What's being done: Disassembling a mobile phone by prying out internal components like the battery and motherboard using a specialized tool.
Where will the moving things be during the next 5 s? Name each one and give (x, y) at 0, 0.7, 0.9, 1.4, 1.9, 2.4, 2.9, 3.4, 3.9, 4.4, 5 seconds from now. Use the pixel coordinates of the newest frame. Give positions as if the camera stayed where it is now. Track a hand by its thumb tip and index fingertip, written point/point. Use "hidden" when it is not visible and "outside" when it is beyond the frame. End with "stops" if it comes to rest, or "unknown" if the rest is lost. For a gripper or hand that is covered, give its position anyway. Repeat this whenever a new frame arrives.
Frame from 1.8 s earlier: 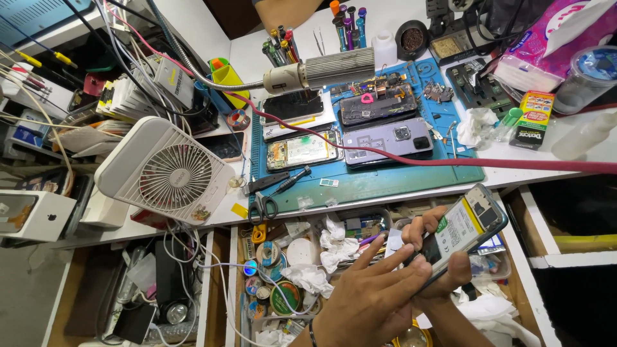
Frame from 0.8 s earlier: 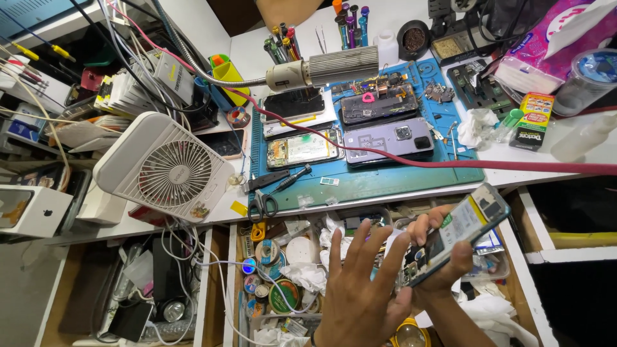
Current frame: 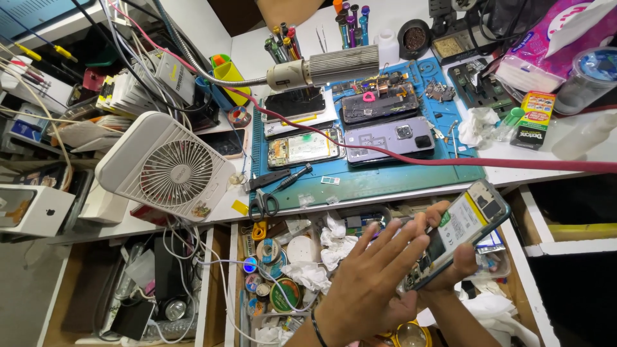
opened smartphone with exposed battery: (456, 232) (440, 223) (440, 223) (439, 223) (452, 225) (491, 247) (485, 247) (473, 245) (459, 244) (463, 250) (458, 244)
phone midframe with teal rim: (460, 238) (443, 227) (443, 226) (440, 225) (454, 227) (493, 252) (487, 253) (476, 251) (462, 249) (467, 256) (462, 250)
left hand: (414, 289)/(424, 238) (412, 284)/(413, 226) (399, 286)/(403, 260) (404, 274)/(401, 271) (403, 271)/(400, 280) (416, 292)/(412, 296) (417, 294)/(415, 291) (409, 287)/(407, 295) (403, 291)/(395, 283) (408, 300)/(431, 275) (405, 294)/(425, 275)
right hand: (464, 247)/(449, 216) (443, 230)/(419, 226) (454, 211)/(427, 220) (449, 206)/(466, 181) (454, 215)/(482, 181) (493, 272)/(473, 233) (478, 272)/(471, 237) (456, 265)/(463, 234) (449, 269)/(446, 234) (456, 280)/(443, 240) (452, 273)/(439, 234)

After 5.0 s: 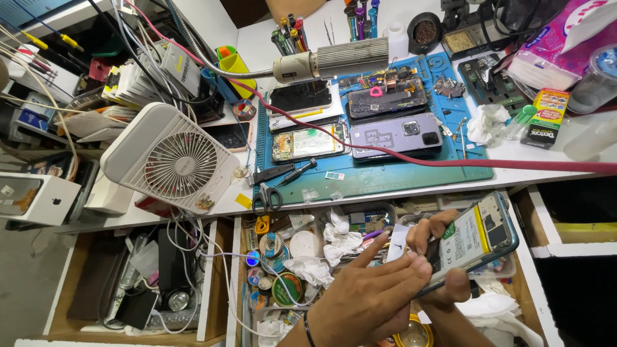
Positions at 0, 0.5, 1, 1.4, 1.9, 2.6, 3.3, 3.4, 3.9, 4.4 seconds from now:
opened smartphone with exposed battery: (462, 243) (453, 242) (436, 235) (427, 233) (426, 232) (433, 227) (443, 228) (442, 228) (450, 223) (451, 214)
phone midframe with teal rim: (466, 249) (457, 248) (441, 239) (431, 236) (429, 235) (436, 231) (449, 231) (448, 231) (455, 223) (454, 211)
left hand: (407, 292)/(428, 273) (406, 290)/(421, 274) (400, 290)/(404, 235) (402, 276)/(406, 222) (407, 272)/(425, 226) (422, 252)/(431, 230) (437, 252)/(434, 256) (437, 252)/(438, 248) (439, 244)/(450, 222) (452, 247)/(462, 223)
right hand: (455, 272)/(442, 232) (444, 268)/(439, 225) (431, 252)/(427, 223) (447, 241)/(455, 188) (446, 241)/(456, 192) (431, 256)/(443, 221) (438, 237)/(436, 215) (435, 237)/(431, 216) (430, 235)/(420, 215) (429, 229)/(412, 210)

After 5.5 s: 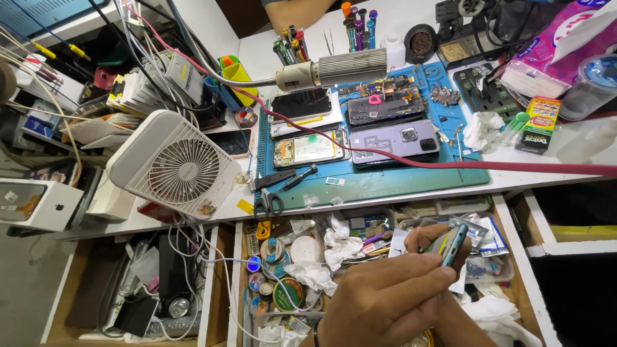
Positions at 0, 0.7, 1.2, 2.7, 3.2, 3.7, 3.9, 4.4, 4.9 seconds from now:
opened smartphone with exposed battery: (445, 252) (427, 249) (437, 232) (380, 244) (405, 212) (415, 212) (418, 211) (438, 215) (434, 214)
phone midframe with teal rim: (450, 253) (430, 251) (440, 235) (381, 246) (406, 212) (416, 213) (419, 212) (442, 217) (435, 215)
left hand: (440, 290)/(448, 274) (429, 268)/(437, 255) (412, 268)/(376, 195) (340, 222)/(402, 223) (387, 265)/(385, 239) (395, 262)/(397, 239) (395, 263)/(400, 244) (418, 278)/(415, 252) (409, 267)/(417, 258)
right hand: (473, 245)/(441, 226) (454, 226)/(445, 232) (470, 219)/(416, 219) (395, 232)/(364, 226) (399, 218)/(401, 202) (414, 212)/(428, 207) (414, 213)/(432, 207) (456, 210)/(430, 190) (430, 216)/(438, 206)

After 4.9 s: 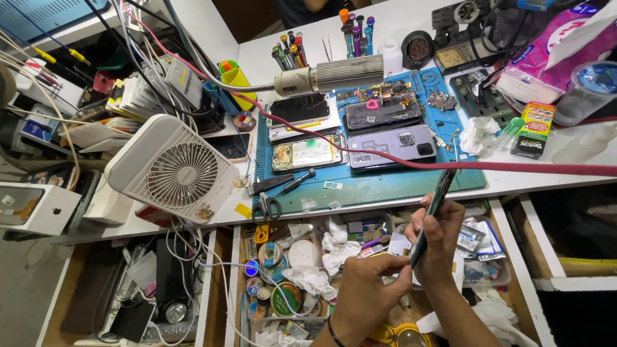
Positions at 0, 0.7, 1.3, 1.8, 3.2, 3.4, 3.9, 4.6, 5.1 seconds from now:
opened smartphone with exposed battery: (432, 217) (428, 219) (418, 221) (416, 221) (414, 225) (415, 225) (419, 216) (427, 224) (477, 220)
phone midframe with teal rim: (433, 218) (429, 220) (417, 221) (413, 221) (379, 219) (377, 220) (348, 224) (346, 219) (391, 201)
left hand: (407, 269)/(415, 260) (401, 270)/(407, 256) (411, 266)/(397, 226) (424, 271)/(391, 222) (382, 276)/(365, 231) (379, 277)/(364, 232) (353, 277)/(336, 235) (353, 267)/(335, 228) (371, 238)/(370, 196)
right hand: (428, 219)/(436, 209) (434, 213)/(434, 212) (431, 217)/(422, 204) (441, 220)/(390, 196) (443, 217)/(383, 197) (441, 214)/(383, 198) (441, 197)/(397, 188) (435, 205)/(401, 197) (480, 198)/(453, 175)

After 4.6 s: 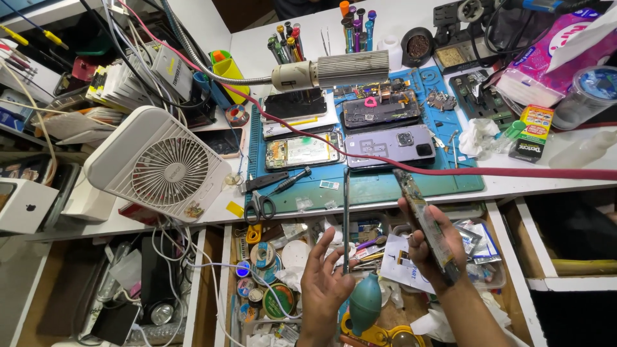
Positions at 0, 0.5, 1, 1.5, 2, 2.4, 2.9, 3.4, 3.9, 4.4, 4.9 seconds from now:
opened smartphone with exposed battery: (425, 227) (477, 225) (441, 226) (408, 226) (399, 239) (400, 239) (401, 241) (413, 230) (424, 229) (390, 241) (372, 258)
phone midframe with teal rim: (346, 222) (392, 204) (383, 188) (391, 192) stops
black-handled precision screwdriver: (292, 180) (292, 180) (292, 180) (292, 180) (292, 180) (292, 180) (292, 180) (292, 180) (292, 180) (295, 174) (328, 266)
left hand: (353, 273)/(333, 231) (370, 241)/(370, 198) (357, 218)/(377, 181) (401, 244)/(400, 219) (387, 236)/(390, 237) (388, 237)/(390, 240) (387, 240)/(389, 244) (352, 225)/(360, 216) (277, 196)/(279, 187) (288, 187)/(283, 183) (347, 265)/(305, 260)
right hand: (435, 207)/(400, 199) (481, 202)/(455, 179) (452, 206)/(417, 195) (421, 209)/(403, 214) (400, 229)/(382, 203) (400, 231)/(382, 205) (401, 234)/(385, 206) (417, 221)/(403, 206) (431, 208)/(409, 199) (395, 227)/(376, 220) (379, 243)/(364, 229)

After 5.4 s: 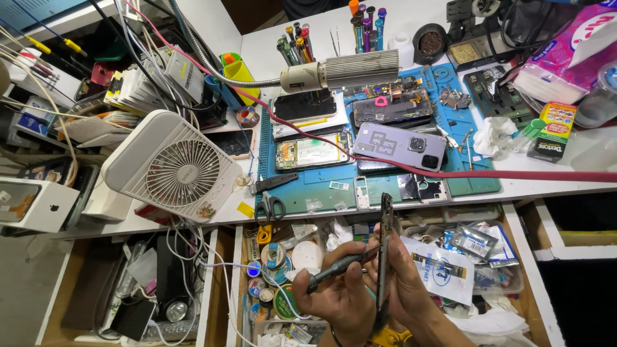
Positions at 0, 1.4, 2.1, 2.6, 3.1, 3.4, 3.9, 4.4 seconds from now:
opened smartphone with exposed battery: (384, 255) (385, 255) (383, 253) (476, 234) (488, 222) (495, 215) (487, 214) (501, 210)
phone midframe with teal rim: (400, 190) (400, 190) (400, 190) (400, 190) (400, 190) (399, 189) (399, 191) (386, 199)
left hand: (354, 265)/(311, 269) (358, 268)/(317, 276) (356, 266)/(318, 271) (353, 264)/(362, 249) (374, 235)/(379, 228) (374, 199)/(376, 210) (385, 213)/(381, 196) (384, 231)/(374, 200)
right hand: (391, 241)/(375, 227) (391, 241)/(380, 226) (388, 241)/(378, 218) (475, 210)/(446, 201) (489, 200)/(467, 191) (506, 204)/(488, 195) (500, 206)/(474, 194) (554, 204)/(492, 180)

